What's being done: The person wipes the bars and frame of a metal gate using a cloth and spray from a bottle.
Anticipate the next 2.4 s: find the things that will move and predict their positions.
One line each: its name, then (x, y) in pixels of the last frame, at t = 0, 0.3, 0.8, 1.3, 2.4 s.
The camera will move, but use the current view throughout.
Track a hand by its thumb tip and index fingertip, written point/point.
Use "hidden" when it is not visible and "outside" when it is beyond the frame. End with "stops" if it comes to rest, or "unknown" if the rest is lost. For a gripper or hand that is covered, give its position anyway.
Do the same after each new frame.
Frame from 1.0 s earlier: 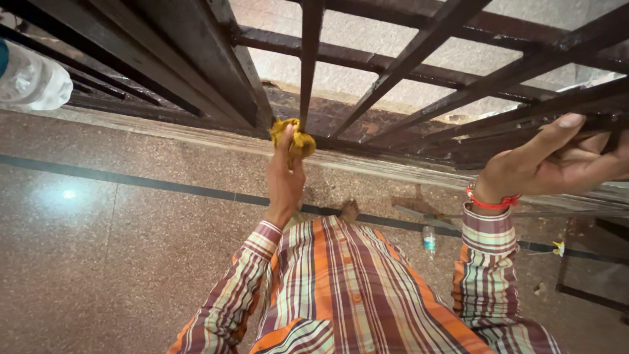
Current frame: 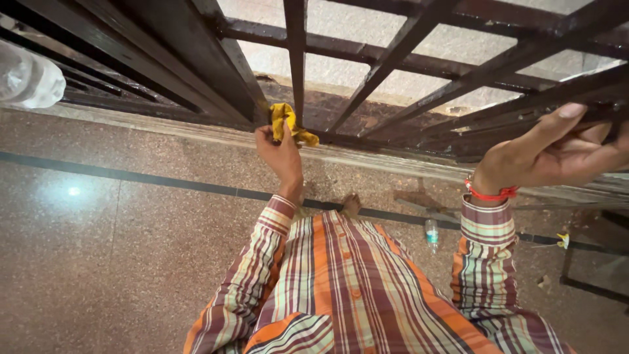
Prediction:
yellow cloth: (289, 126) (298, 160) (327, 152) (291, 141) (356, 123)
left hand: (286, 123)/(278, 129) (294, 158)/(289, 158) (326, 154)/(322, 156) (299, 135)/(295, 133) (370, 167)/(352, 146)
right hand: (580, 111)/outside (572, 114)/(618, 101) (572, 114)/(622, 101) (574, 114)/(620, 105) (558, 110)/(625, 97)

